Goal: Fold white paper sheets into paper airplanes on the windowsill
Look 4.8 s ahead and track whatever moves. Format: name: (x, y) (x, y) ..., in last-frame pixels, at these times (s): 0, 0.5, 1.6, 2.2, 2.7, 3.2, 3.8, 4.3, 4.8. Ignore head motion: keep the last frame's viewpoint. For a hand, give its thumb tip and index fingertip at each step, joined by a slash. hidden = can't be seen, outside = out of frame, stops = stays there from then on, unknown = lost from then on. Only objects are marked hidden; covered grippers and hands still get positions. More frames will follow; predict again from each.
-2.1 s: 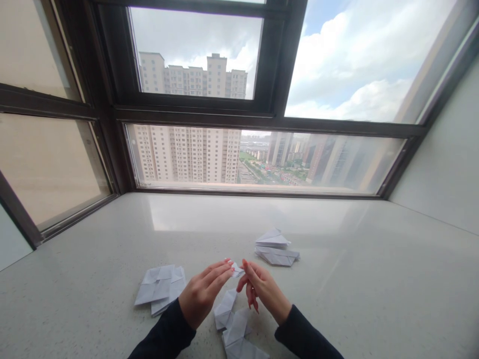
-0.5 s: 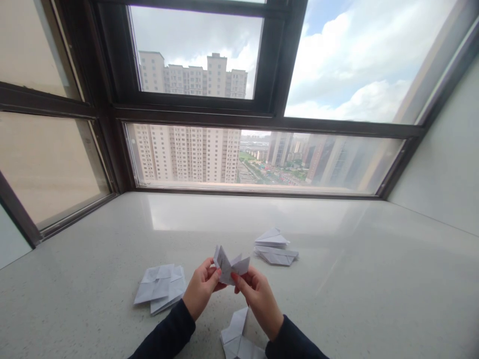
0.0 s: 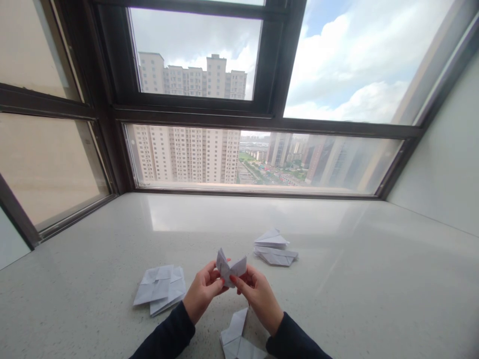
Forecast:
white V-shaped folded paper: (230, 269) (230, 270) (232, 272) (212, 254) (225, 265) (224, 260) (222, 258) (221, 260) (225, 268)
white V-shaped folded paper: (237, 339) (237, 339) (237, 339) (234, 337) (233, 299) (237, 281) (238, 275) (238, 267) (237, 274)
left hand: (230, 280)/(230, 264) (229, 277)/(231, 264) (233, 282)/(232, 259) (216, 263)/(217, 252) (229, 278)/(231, 266) (228, 275)/(230, 263) (228, 273)/(229, 260) (231, 279)/(232, 266) (233, 288)/(229, 257)
right hand: (231, 277)/(229, 274) (230, 278)/(227, 273) (236, 272)/(240, 277) outside/(229, 320) (232, 292)/(239, 288) (236, 274)/(242, 261) (235, 278)/(234, 269) (244, 264)/(244, 267) (243, 270)/(240, 274)

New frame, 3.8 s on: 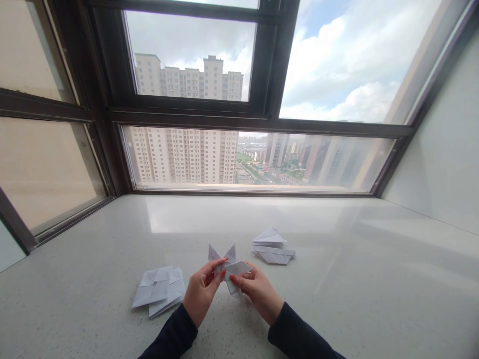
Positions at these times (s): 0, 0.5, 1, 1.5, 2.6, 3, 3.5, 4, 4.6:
white V-shaped folded paper: (221, 258) (220, 260) (224, 267) hidden hidden hidden hidden hidden hidden
white V-shaped folded paper: (237, 274) (236, 267) (235, 273) (233, 281) (228, 277) (229, 278) (228, 279) (232, 274) (230, 282)
left hand: (226, 273)/(227, 260) (229, 278)/(230, 266) (231, 287)/(227, 257) (236, 302)/(234, 264) (228, 278)/(229, 269) (228, 276)/(227, 275) (226, 276)/(226, 279) (232, 281)/(231, 280) (224, 276)/(230, 270)
right hand: (234, 277)/(233, 269) (242, 264)/(242, 267) (241, 269)/(239, 274) (238, 280)/(235, 286) (235, 278)/(237, 284) (234, 284)/(234, 288) (232, 288)/(230, 286) (234, 273)/(236, 280) (236, 280)/(234, 288)

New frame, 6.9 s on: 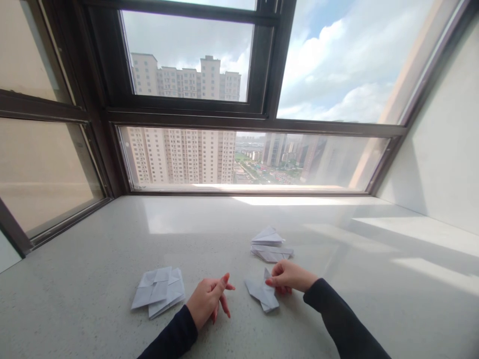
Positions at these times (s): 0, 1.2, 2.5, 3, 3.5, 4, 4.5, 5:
white V-shaped folded paper: (263, 292) (282, 277) stops
white square folded paper: (153, 288) (153, 288) (157, 282) (214, 265) (221, 281) (223, 280) (220, 268) (225, 268)
left hand: (230, 275)/(236, 291) (229, 273)/(236, 290) (183, 289)/(184, 268) (203, 263)/(208, 243) (216, 269)/(217, 257) (220, 269)/(221, 271) (210, 272)/(219, 272) (211, 268)/(212, 246)
right hand: (266, 284)/(277, 289) (287, 272)/(295, 273) (228, 285)/(221, 273) (225, 287)/(227, 264) (231, 275)/(234, 271) (235, 268)/(234, 272) (246, 259)/(229, 262) (235, 271)/(235, 257)

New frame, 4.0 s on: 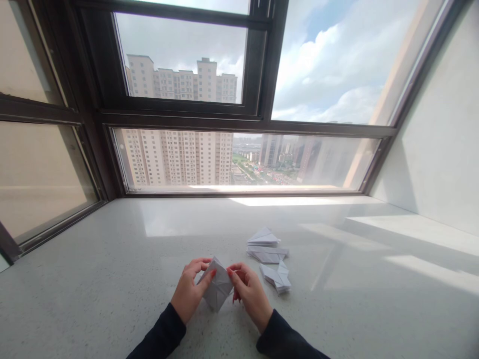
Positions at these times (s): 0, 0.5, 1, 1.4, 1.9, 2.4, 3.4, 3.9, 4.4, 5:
white square folded paper: (216, 282) (213, 270) (217, 270) (207, 265) (208, 268) (200, 257) (203, 260) (208, 271) hidden hidden
white square folded paper: hidden (216, 294) (216, 294) (216, 294) (216, 294) (215, 275) (229, 270) (227, 274) (223, 278) (223, 281)
left hand: (214, 271)/(215, 273) (204, 274)/(213, 274) (204, 270)/(206, 248) (206, 265)/(212, 253) (207, 299)/(207, 252) (198, 279)/(197, 244) (199, 273)/(204, 247) (216, 282)/(215, 251) (218, 286)/(215, 251) (220, 282)/(215, 250)
right hand: (229, 269)/(228, 274) (239, 260)/(223, 263) (228, 272)/(229, 259) (228, 271)/(226, 262) (226, 289)/(219, 274) (225, 294)/(219, 272) (239, 264)/(229, 265) (234, 267)/(225, 270) (228, 272)/(224, 281) (226, 274)/(226, 282)

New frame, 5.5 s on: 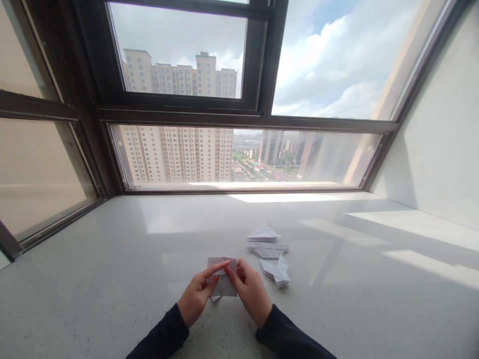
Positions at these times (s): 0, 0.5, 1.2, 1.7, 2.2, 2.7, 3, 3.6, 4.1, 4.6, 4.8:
white square folded paper: (222, 276) (205, 260) (201, 259) (196, 257) (192, 256) (209, 277) (214, 281) hidden hidden hidden hidden
white square folded paper: (216, 298) (219, 284) (217, 283) (221, 271) (226, 253) (216, 253) (212, 258) (216, 264) (215, 266) (212, 271) (211, 272)
left hand: (222, 278)/(230, 263) (205, 264)/(211, 252) (206, 262)/(208, 253) (201, 260)/(203, 249) (198, 256)/(198, 246) (203, 255)/(216, 255) (215, 265)/(219, 259) (222, 273)/(225, 268) (218, 267)/(223, 263) (216, 266)/(221, 268) (216, 265)/(220, 267)
right hand: (226, 270)/(229, 277) (222, 279)/(224, 273) (216, 298)/(216, 280) (228, 273)/(225, 282) (242, 262)/(236, 263) (232, 267)/(228, 274) (229, 271)/(225, 274) (231, 275)/(222, 257) (232, 275)/(220, 262) (231, 279)/(218, 266) (230, 281)/(217, 270)

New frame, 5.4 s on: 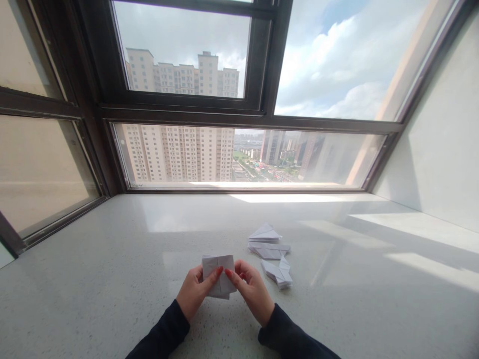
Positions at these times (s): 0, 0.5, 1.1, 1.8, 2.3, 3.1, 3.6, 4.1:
left hand: (223, 271)/(224, 271) (222, 271)/(223, 264) (222, 274)/(223, 269) (218, 267)/(223, 265) (214, 263)/(216, 252) (210, 259)/(219, 267) (211, 260)/(221, 270) (216, 263)/(225, 267)

